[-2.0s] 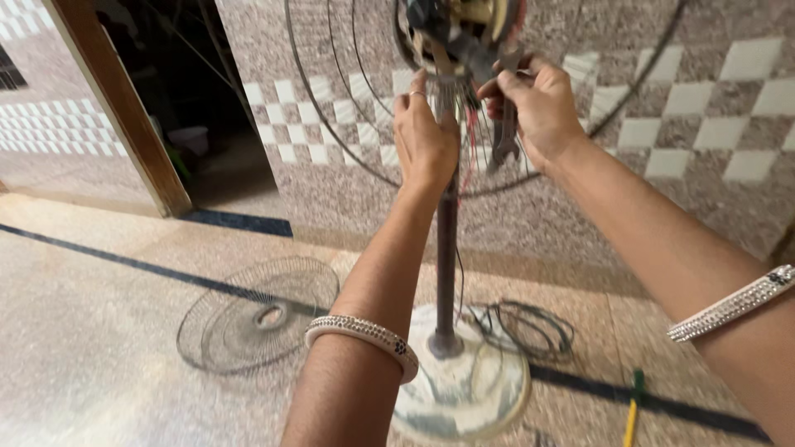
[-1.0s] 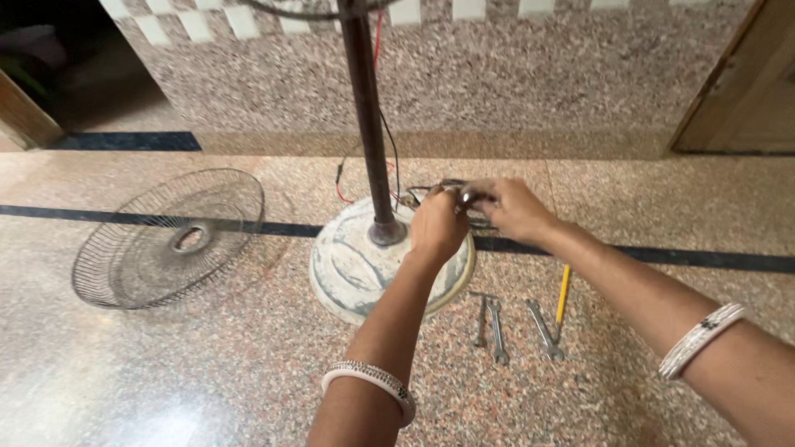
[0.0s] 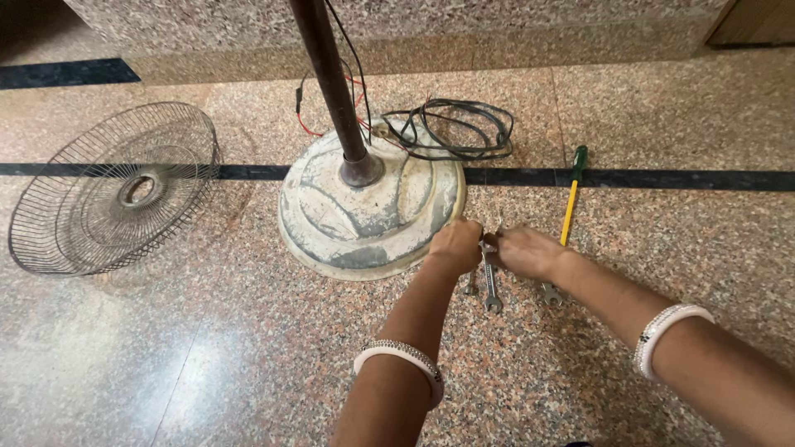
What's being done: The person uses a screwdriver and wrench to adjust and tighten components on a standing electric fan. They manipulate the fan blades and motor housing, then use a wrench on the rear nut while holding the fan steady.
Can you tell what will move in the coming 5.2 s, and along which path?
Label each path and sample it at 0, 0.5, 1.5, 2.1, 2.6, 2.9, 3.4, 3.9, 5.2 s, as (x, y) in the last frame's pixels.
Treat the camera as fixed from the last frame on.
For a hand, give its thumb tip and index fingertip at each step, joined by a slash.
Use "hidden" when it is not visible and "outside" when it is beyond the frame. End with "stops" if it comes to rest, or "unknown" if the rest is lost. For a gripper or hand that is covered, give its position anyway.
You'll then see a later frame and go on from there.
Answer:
long yellow screwdriver with green handle: (570, 207) (570, 207) (570, 207) (570, 207) (562, 205) (571, 206) (580, 190) (522, 143) outside
steel open-ended wrench: (480, 226) (491, 253) (462, 249) (495, 249) (497, 247) (497, 247) (497, 247) (497, 247) hidden
left hand: (476, 253)/(471, 245) (467, 267)/(465, 260) (435, 243)/(444, 240) (478, 245)/(473, 237) (536, 244)/(534, 238) (545, 246)/(543, 238) (501, 214)/(503, 206) (408, 94)/(409, 90) unknown
right hand: (493, 256)/(501, 254) (497, 263)/(494, 265) (463, 239)/(446, 231) (510, 241)/(492, 231) (570, 247)/(553, 234) (584, 263)/(565, 243) (548, 210)/(526, 201) (484, 135)/(453, 102) unknown

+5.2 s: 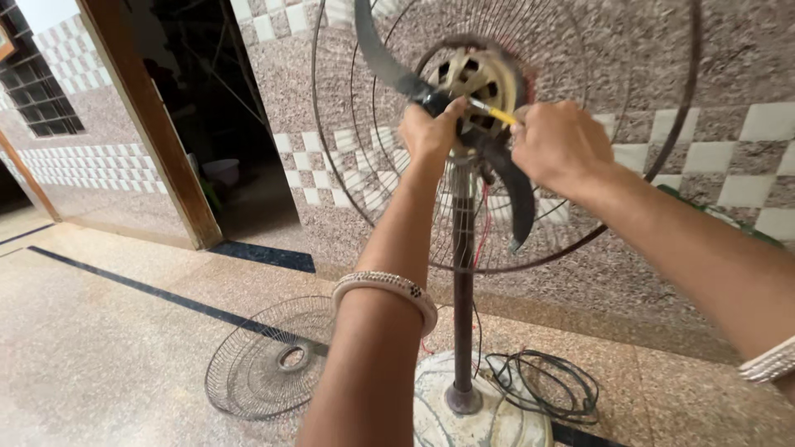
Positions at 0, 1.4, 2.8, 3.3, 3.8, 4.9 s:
long yellow screwdriver with green handle: (609, 165) (602, 131) (602, 169) (595, 163) (598, 164) (594, 157)
dark two-winged fan blade: (437, 103) (432, 125) (434, 125) (435, 128) (434, 127) (421, 129)
left hand: (463, 105)/(435, 115) (457, 147)/(433, 132) (451, 146)/(421, 104) (451, 147)/(425, 113) (446, 145)/(413, 106) (437, 147)/(413, 104)
right hand: (519, 135)/(525, 133) (477, 132)/(509, 140) (494, 143)/(501, 152) (493, 143)/(495, 157) (494, 141)/(500, 152) (488, 144)/(498, 146)

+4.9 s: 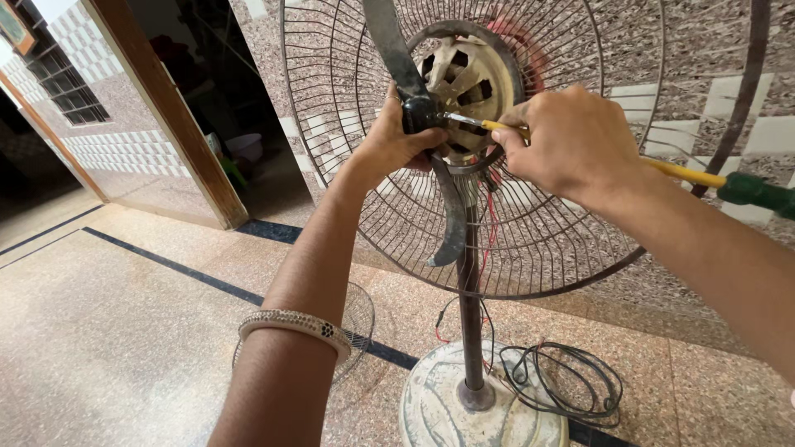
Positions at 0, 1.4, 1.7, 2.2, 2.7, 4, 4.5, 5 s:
long yellow screwdriver with green handle: (640, 163) (662, 138) (664, 138) (667, 149) (675, 111) (657, 92) (654, 130) (668, 12)
dark two-winged fan blade: (421, 113) (434, 113) (434, 115) (436, 113) (443, 110) (444, 117) (447, 116) (452, 107)
left hand: (440, 136)/(413, 80) (453, 135)/(427, 87) (453, 137)/(430, 86) (455, 137)/(421, 79) (459, 136)/(422, 78) (464, 141)/(429, 90) (467, 141)/(429, 95) (475, 131)/(443, 106)
right hand: (500, 137)/(515, 137) (511, 133)/(524, 130) (512, 137)/(525, 130) (507, 130)/(516, 137) (508, 119)/(528, 120) (504, 128)/(520, 134) (497, 135)/(511, 140) (518, 74)/(544, 78)

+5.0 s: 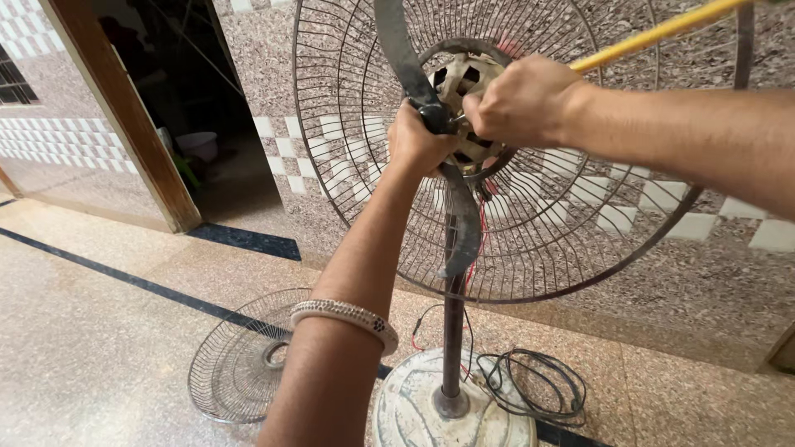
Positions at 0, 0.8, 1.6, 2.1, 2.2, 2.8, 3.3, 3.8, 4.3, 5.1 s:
long yellow screwdriver with green handle: (627, 46) (625, 101) (627, 136) (630, 140) (630, 141) (634, 128) (633, 129) (626, 43) (637, 59) (623, 145)
left hand: (457, 142)/(426, 117) (453, 150)/(422, 114) (451, 147)/(416, 114) (453, 148)/(410, 90) (451, 147)/(410, 84) (462, 142)/(427, 117) (463, 142)/(428, 117) (461, 144)/(430, 118) (472, 134)/(432, 122) (469, 141)/(432, 115)
right hand: (500, 91)/(522, 95) (475, 153)/(484, 122) (464, 135)/(494, 156) (465, 137)/(481, 158) (488, 144)/(496, 158) (477, 157)/(496, 132) (476, 164)/(506, 139) (485, 104)/(498, 103) (476, 123)/(517, 129) (466, 123)/(474, 148)

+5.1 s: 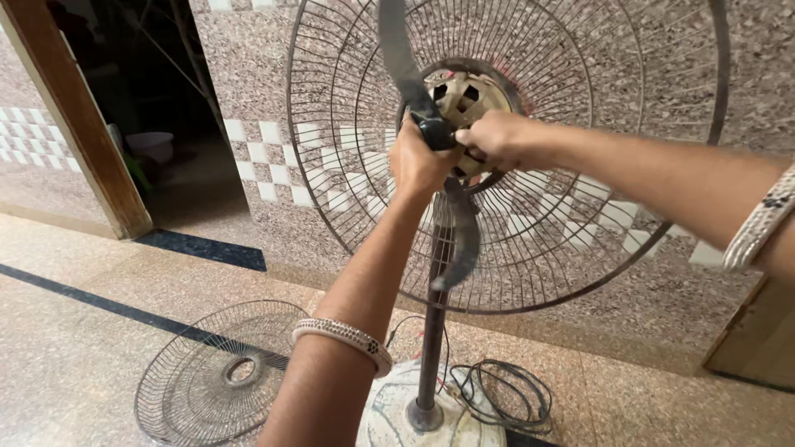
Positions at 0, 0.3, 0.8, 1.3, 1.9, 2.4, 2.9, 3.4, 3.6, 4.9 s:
long yellow screwdriver with green handle: (604, 155) (600, 181) (637, 160) (639, 147) (635, 154) (630, 130) (625, 131) (648, 132) (653, 123) (639, 113)
left hand: (461, 150)/(424, 124) (467, 146)/(427, 118) (454, 161)/(427, 138) (453, 163)/(424, 133) (446, 151)/(396, 101) (459, 156)/(453, 120) (456, 149)/(453, 143) (453, 144)/(431, 113) (450, 150)/(441, 119) (449, 144)/(446, 130)
right hand: (457, 132)/(465, 156) (485, 136)/(494, 172) (492, 153)/(514, 175) (481, 151)/(488, 143) (488, 166)/(488, 153) (483, 146)/(478, 130) (505, 152)/(505, 141) (511, 138)/(523, 136) (511, 139)/(515, 131) (505, 139)/(507, 128)

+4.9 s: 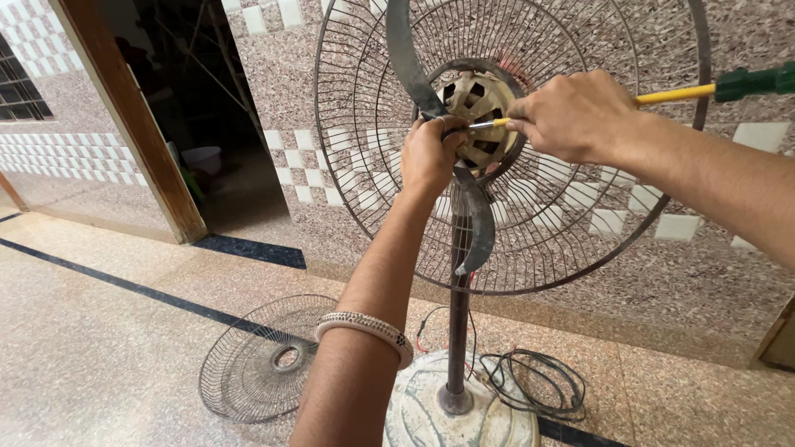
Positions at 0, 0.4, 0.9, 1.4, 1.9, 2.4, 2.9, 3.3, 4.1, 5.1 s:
long yellow screwdriver with green handle: (643, 99) (642, 106) (639, 140) (634, 144) (607, 150) (603, 167) (626, 129) (584, 144) (527, 154) (513, 196)
dark two-winged fan blade: (443, 129) (442, 130) (445, 129) (444, 129) (442, 130) (443, 133) (440, 135) (447, 155) (433, 124) (431, 140)
left hand: (463, 136)/(460, 123) (464, 136)/(464, 125) (468, 140)/(466, 127) (465, 137)/(463, 121) (451, 164)/(442, 100) (452, 159)/(416, 97) (447, 158)/(408, 115) (452, 168)/(416, 129) (457, 141)/(402, 102) (431, 121)/(435, 118)
right hand: (514, 129)/(518, 119) (511, 133)/(520, 129) (512, 140)/(522, 146) (494, 139)/(509, 148) (497, 139)/(510, 167) (495, 160)/(500, 174) (522, 132)/(521, 124) (480, 166)/(484, 163) (473, 114)/(482, 109) (452, 164)/(465, 170)

